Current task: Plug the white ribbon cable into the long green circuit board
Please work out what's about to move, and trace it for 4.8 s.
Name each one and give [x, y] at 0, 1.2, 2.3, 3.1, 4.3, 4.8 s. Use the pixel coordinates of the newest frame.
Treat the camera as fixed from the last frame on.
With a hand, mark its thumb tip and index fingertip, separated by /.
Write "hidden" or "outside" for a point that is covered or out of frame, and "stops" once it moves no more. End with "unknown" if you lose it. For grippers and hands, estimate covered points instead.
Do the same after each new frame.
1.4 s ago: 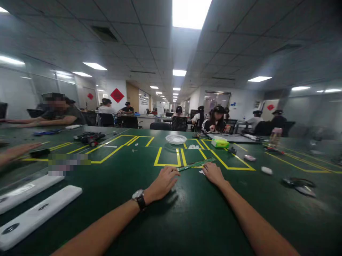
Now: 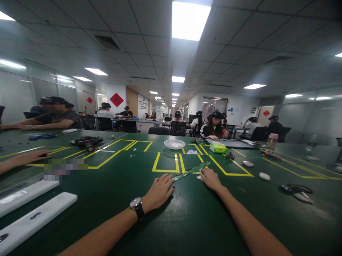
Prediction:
long green circuit board: [190, 171] [184, 188] [165, 191] [166, 191] [165, 196] [165, 196]
white ribbon cable: [199, 178] [199, 178] [191, 183] [190, 186] [185, 206] [185, 206]
left hand: [174, 189]/[176, 182] [173, 184]/[176, 178] [167, 172]/[164, 168] [171, 174]/[173, 175] stops
right hand: [202, 174]/[201, 173] [183, 187]/[176, 180] [189, 178]/[190, 178] [189, 181]/[189, 177] [174, 183]/[178, 190] [175, 183]/[178, 191]

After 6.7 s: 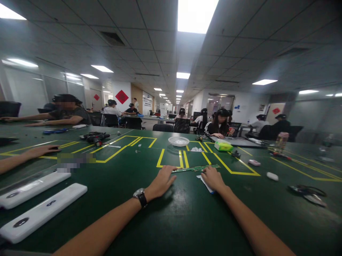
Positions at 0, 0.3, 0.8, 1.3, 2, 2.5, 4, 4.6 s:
long green circuit board: [192, 169] [187, 168] [190, 167] [192, 168] [190, 172] [194, 182] [172, 189] [172, 190]
white ribbon cable: [206, 184] [203, 182] [206, 181] [202, 178] [208, 176] [208, 176] [192, 183] [197, 194]
left hand: [176, 176]/[179, 170] [185, 189]/[189, 182] [180, 184]/[183, 177] [178, 183]/[180, 176] [180, 186]/[183, 182] [185, 189]/[190, 184] [172, 175]/[172, 165] [173, 174]/[173, 164]
right hand: [203, 173]/[204, 172] [200, 173]/[201, 171] [203, 172]/[203, 170] [202, 173]/[200, 170] [202, 169]/[203, 167] [192, 181]/[189, 176] [192, 178]/[190, 178] [189, 180]/[189, 178]

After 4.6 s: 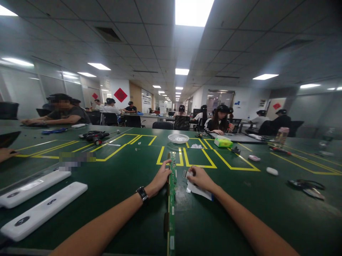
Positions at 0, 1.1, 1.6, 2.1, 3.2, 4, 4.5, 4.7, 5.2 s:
long green circuit board: [172, 186] [170, 188] [170, 188] [171, 189] [195, 166] [189, 169] [188, 170] stops
white ribbon cable: [197, 190] [193, 197] [191, 197] [194, 196] [214, 177] [202, 174] stops
left hand: [173, 171]/[173, 161] [173, 170]/[174, 161] [173, 170]/[174, 160] [177, 171]/[179, 162] [168, 161]/[169, 157] [177, 172]/[179, 168] [177, 174]/[180, 170] [177, 174]/[179, 170] [178, 176]/[180, 173]
right hand: [189, 177]/[188, 174] [179, 176]/[183, 183] [180, 175]/[183, 182] [179, 177]/[183, 183] [212, 161]/[214, 166] [203, 169]/[203, 168] stops

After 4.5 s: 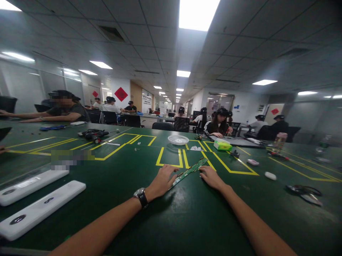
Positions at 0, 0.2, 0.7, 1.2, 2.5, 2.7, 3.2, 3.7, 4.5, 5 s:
long green circuit board: [188, 172] [188, 172] [187, 174] [185, 171] [179, 183] [187, 188] [192, 185] [183, 188] [170, 187] [170, 187]
white ribbon cable: [201, 176] [201, 176] [201, 176] [194, 178] [199, 175] [201, 176] [209, 179] [209, 179] [200, 170] [191, 181]
left hand: [177, 176]/[179, 171] [177, 176]/[179, 171] [177, 178]/[180, 174] [177, 177]/[181, 175] [182, 188]/[186, 186] [184, 190]/[191, 191] [177, 179]/[182, 176] [176, 174]/[178, 170] [167, 171]/[173, 170] [173, 169]/[175, 171]
right hand: [200, 173]/[198, 170] [201, 172]/[199, 168] [202, 173]/[200, 170] [195, 174]/[193, 171] [200, 169]/[199, 166] [191, 172]/[193, 172] [189, 183]/[186, 175] [184, 186]/[176, 176] [198, 174]/[201, 173] [190, 177]/[192, 175]

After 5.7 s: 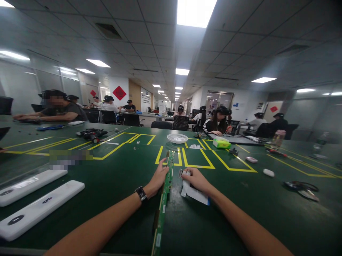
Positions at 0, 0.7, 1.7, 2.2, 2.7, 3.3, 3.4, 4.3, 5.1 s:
long green circuit board: [167, 186] [167, 186] [170, 187] [184, 172] [181, 173] [183, 170] [183, 170] [186, 186] [183, 184]
white ribbon cable: [193, 193] [187, 196] [192, 192] [205, 181] [199, 182] [199, 180] [198, 181] [205, 175] [205, 175]
left hand: [169, 166]/[167, 159] [171, 166]/[174, 162] [175, 167]/[176, 162] [167, 161]/[169, 157] [173, 167]/[176, 163] [172, 167]/[176, 164] [173, 169]/[176, 165] [184, 189]/[188, 191] [176, 172]/[179, 170]
right hand: [182, 176]/[183, 177] [177, 175]/[179, 181] [180, 174]/[181, 181] [203, 169]/[204, 169] [196, 171]/[196, 169] [196, 170]/[196, 169] [196, 170]/[196, 170] [186, 173]/[188, 173] [179, 182]/[177, 180]

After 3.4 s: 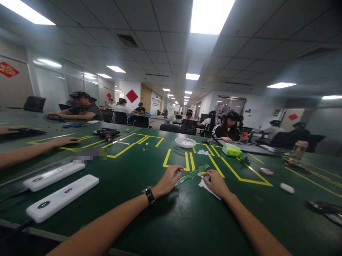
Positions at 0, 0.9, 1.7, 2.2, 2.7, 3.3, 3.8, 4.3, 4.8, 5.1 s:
long green circuit board: [191, 175] [194, 192] [190, 190] [184, 196] [178, 191] [178, 191] [175, 188] stops
white ribbon cable: [208, 188] [217, 182] [217, 182] [206, 177] [200, 186] [206, 195] [199, 199] [198, 201] stops
left hand: [181, 172]/[184, 169] [192, 195]/[196, 197] [184, 176]/[187, 174] [181, 174]/[179, 178] [184, 177]/[184, 169] [185, 176]/[187, 175] [180, 170]/[183, 171] stops
right hand: [205, 176]/[204, 176] [193, 178]/[196, 178] [187, 186]/[184, 185] [202, 176]/[204, 172] [200, 180]/[199, 179] [197, 180]/[198, 177] [188, 177]/[190, 184] [187, 178]/[188, 185] [186, 180]/[187, 187] [186, 180]/[186, 187]

